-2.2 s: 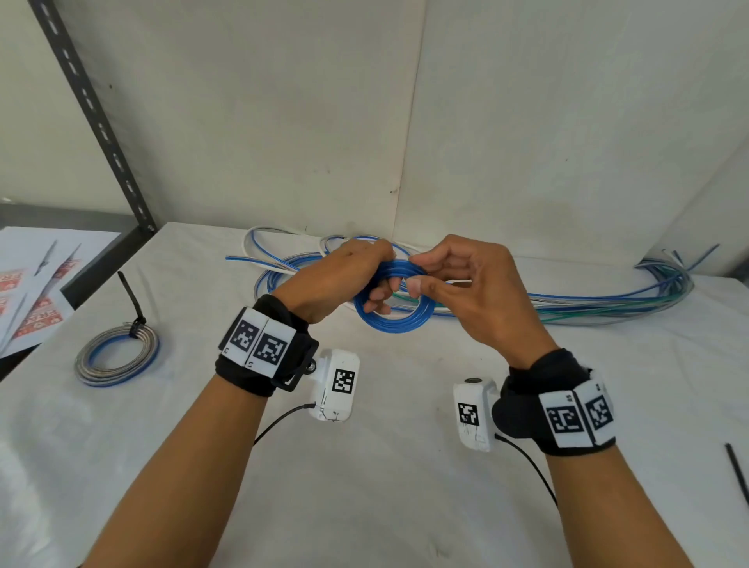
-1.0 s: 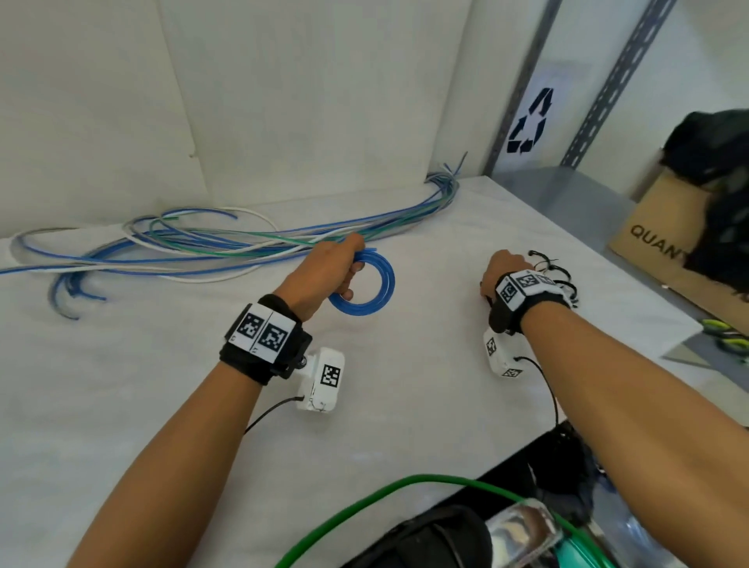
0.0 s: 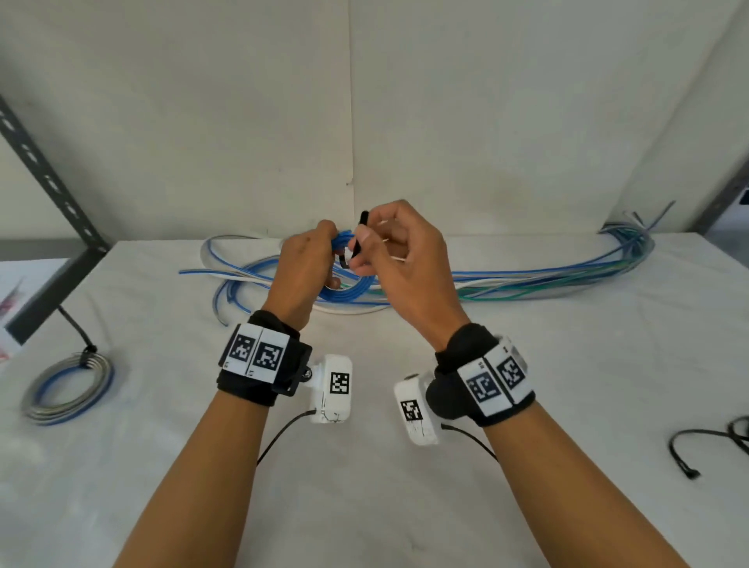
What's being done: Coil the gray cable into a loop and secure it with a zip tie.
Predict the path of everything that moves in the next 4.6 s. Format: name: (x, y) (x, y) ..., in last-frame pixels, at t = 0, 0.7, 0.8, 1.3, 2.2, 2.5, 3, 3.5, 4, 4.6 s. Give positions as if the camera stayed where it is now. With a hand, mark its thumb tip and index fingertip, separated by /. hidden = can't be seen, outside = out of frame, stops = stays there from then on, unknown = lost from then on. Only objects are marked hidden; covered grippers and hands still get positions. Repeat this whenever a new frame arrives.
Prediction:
blue and gray coiled cable: (345, 268) (341, 252) (341, 250) (360, 248) (372, 244) (381, 259) (424, 303) (428, 315) (419, 307) (434, 306)
black zip tie: (359, 233) (345, 233) (347, 229) (369, 232) (396, 231) (397, 251) (445, 249) (448, 252) (441, 237) (459, 229)
left hand: (330, 229)/(337, 250) (331, 215)/(351, 222) (333, 211)/(349, 220) (356, 209)/(369, 212) (376, 220)/(392, 221) (387, 228)/(395, 237) (426, 264)/(419, 283) (441, 269)/(425, 293) (434, 266)/(424, 290) (445, 263)/(430, 288)
right hand: (365, 230)/(367, 231) (355, 272)/(356, 265) (368, 245)/(364, 249) (382, 238)/(372, 245) (403, 224)/(397, 205) (403, 225)/(398, 217) (464, 203)/(458, 199) (466, 212)/(460, 207) (454, 220)/(434, 217) (474, 203)/(453, 204)

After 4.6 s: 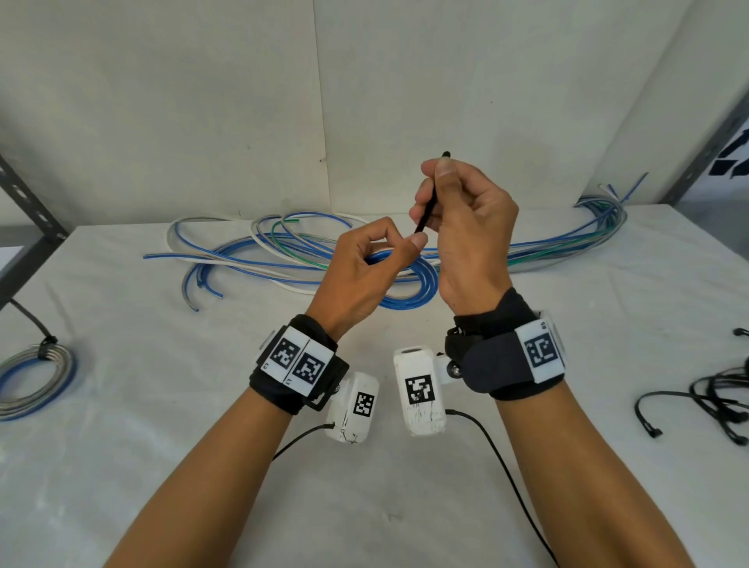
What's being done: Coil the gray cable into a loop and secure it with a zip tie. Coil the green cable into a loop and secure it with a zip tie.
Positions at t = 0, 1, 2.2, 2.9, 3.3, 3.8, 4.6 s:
blue and gray coiled cable: (406, 281) (179, 280) (33, 404) stops
black zip tie: (431, 201) (173, 229) (24, 336) (34, 341) stops
green cable: hidden hidden hidden hidden hidden (325, 212) (389, 179)
left hand: (417, 238)/(402, 264) (134, 289)/(168, 276) (6, 387)/outside (243, 306)/(229, 320) (306, 246)/(301, 273) (201, 126)/(224, 150) (243, 168)/(252, 194)
right hand: (445, 173)/(423, 176) (205, 263)/(203, 269) (46, 384)/(51, 383) (320, 280)/(321, 267) (330, 271)/(333, 275) (420, 261)/(419, 259) (533, 53)/(517, 50)

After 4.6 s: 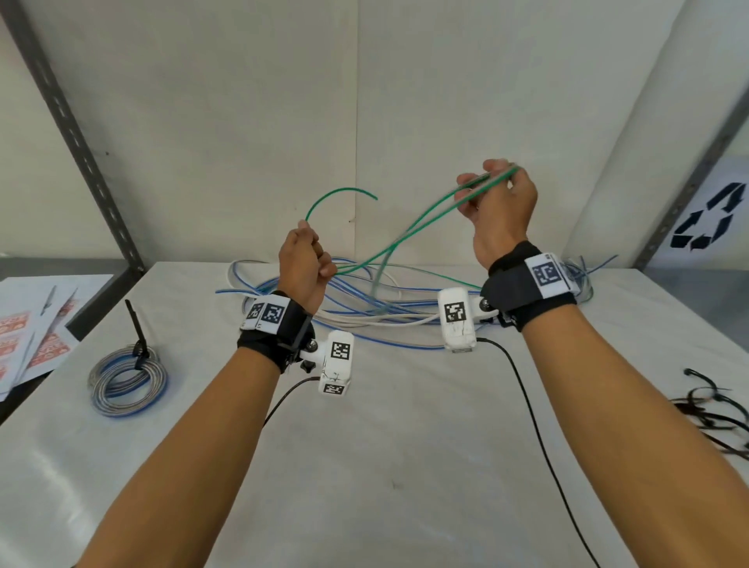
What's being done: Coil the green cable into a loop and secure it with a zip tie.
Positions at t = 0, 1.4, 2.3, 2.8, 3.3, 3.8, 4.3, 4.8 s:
green cable: (404, 238) (349, 276) (368, 240) (361, 242) (344, 247) (348, 256) (364, 286) (329, 247)
left hand: (305, 226)/(311, 243) (323, 245)/(314, 265) (351, 258)/(359, 252) (346, 249)/(347, 238) (325, 243)/(328, 235) (328, 242)/(328, 236) (369, 258)/(363, 274) (303, 213)/(307, 231)
right hand: (495, 168)/(485, 166) (368, 275)/(370, 271) (386, 245)/(388, 229) (364, 264)/(372, 258) (368, 270)/(353, 246) (364, 272)/(357, 269) (367, 279)/(364, 282) (355, 253)/(355, 264)

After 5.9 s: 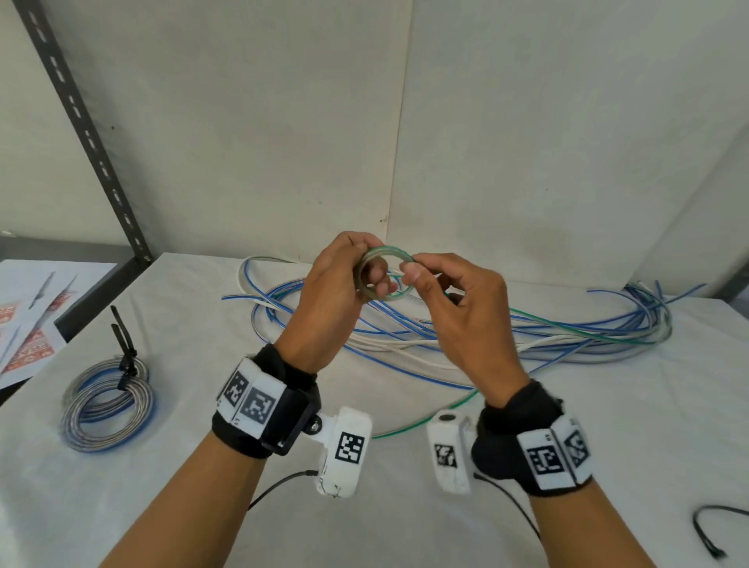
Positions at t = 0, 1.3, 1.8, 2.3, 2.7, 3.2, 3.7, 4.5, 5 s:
green cable: (385, 273) (364, 256) (378, 295) (363, 264) (381, 264) (387, 303) (373, 263) (354, 257) (379, 283)
left hand: (359, 243)/(376, 255) (333, 230)/(338, 255) (360, 233)/(372, 287) (333, 223)/(324, 253) (349, 236)/(360, 262) (384, 257)/(368, 290) (341, 227)/(350, 260) (320, 214)/(327, 250) (356, 236)/(371, 271)
right hand: (411, 267)/(404, 271) (396, 272)/(380, 284) (403, 285)/(401, 297) (401, 275)/(394, 269) (410, 270)/(404, 262) (404, 287)/(402, 272) (397, 275)/(403, 261) (385, 284)/(388, 273) (410, 273)/(412, 267)

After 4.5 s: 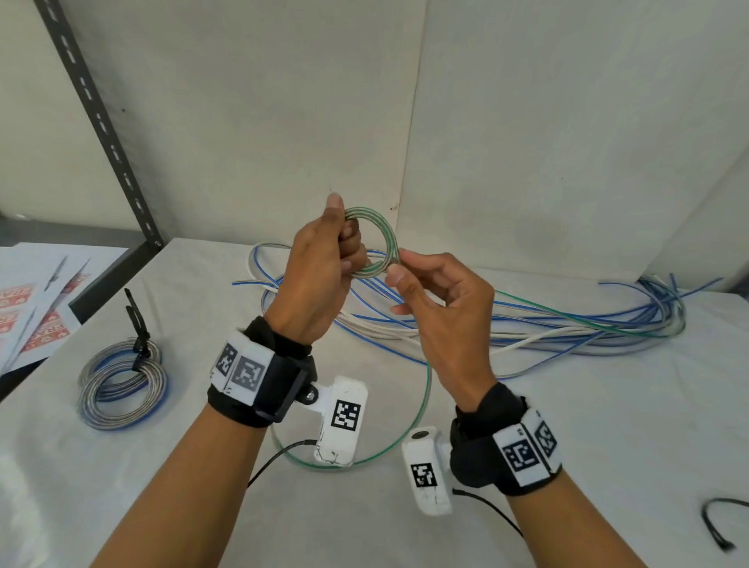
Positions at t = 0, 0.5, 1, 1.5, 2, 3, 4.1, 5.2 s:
green cable: (367, 242) (392, 269) (378, 247) (394, 274) (384, 252) (376, 242) (378, 247) (388, 252)
left hand: (334, 198)/(340, 235) (369, 222)/(384, 257) (354, 202)/(349, 241) (373, 226)/(387, 264) (360, 201)/(344, 243) (336, 194)/(348, 236) (346, 205)/(353, 242) (358, 211)/(365, 249)
right hand: (398, 269)/(402, 259) (424, 259)/(426, 254) (424, 255)/(424, 246) (425, 257)/(425, 247) (427, 254)/(427, 251) (407, 266)/(418, 258) (402, 270)/(417, 260) (417, 260)/(422, 247)

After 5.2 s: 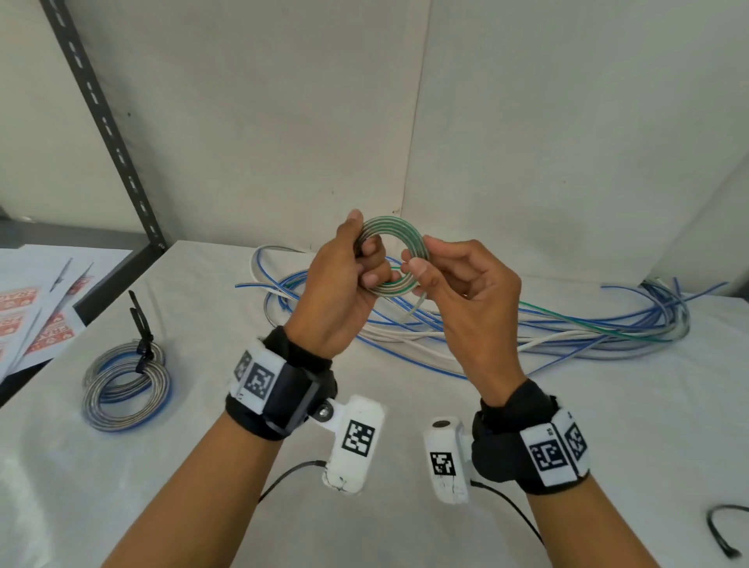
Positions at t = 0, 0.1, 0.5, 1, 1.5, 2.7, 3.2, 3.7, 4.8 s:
green cable: (391, 255) (398, 258) (416, 286) (397, 258) (462, 351) (484, 348) (398, 286) (396, 286) (418, 280)
black zip tie: hidden hidden hidden hidden hidden (562, 358) (423, 282) (405, 271) (445, 281)
left hand: (361, 215)/(368, 253) (364, 218)/(373, 254) (401, 237)/(400, 279) (363, 220)/(372, 255) (453, 294)/(452, 331) (482, 316)/(474, 336) (378, 259)/(378, 277) (386, 258)/(396, 262) (427, 264)/(434, 272)
right hand: (419, 264)/(425, 250) (425, 260)/(431, 244) (443, 262)/(432, 247) (429, 257)/(437, 255) (473, 326)/(470, 311) (571, 369)/(572, 354) (425, 282)/(415, 298) (415, 287)/(406, 288) (452, 265)/(440, 296)

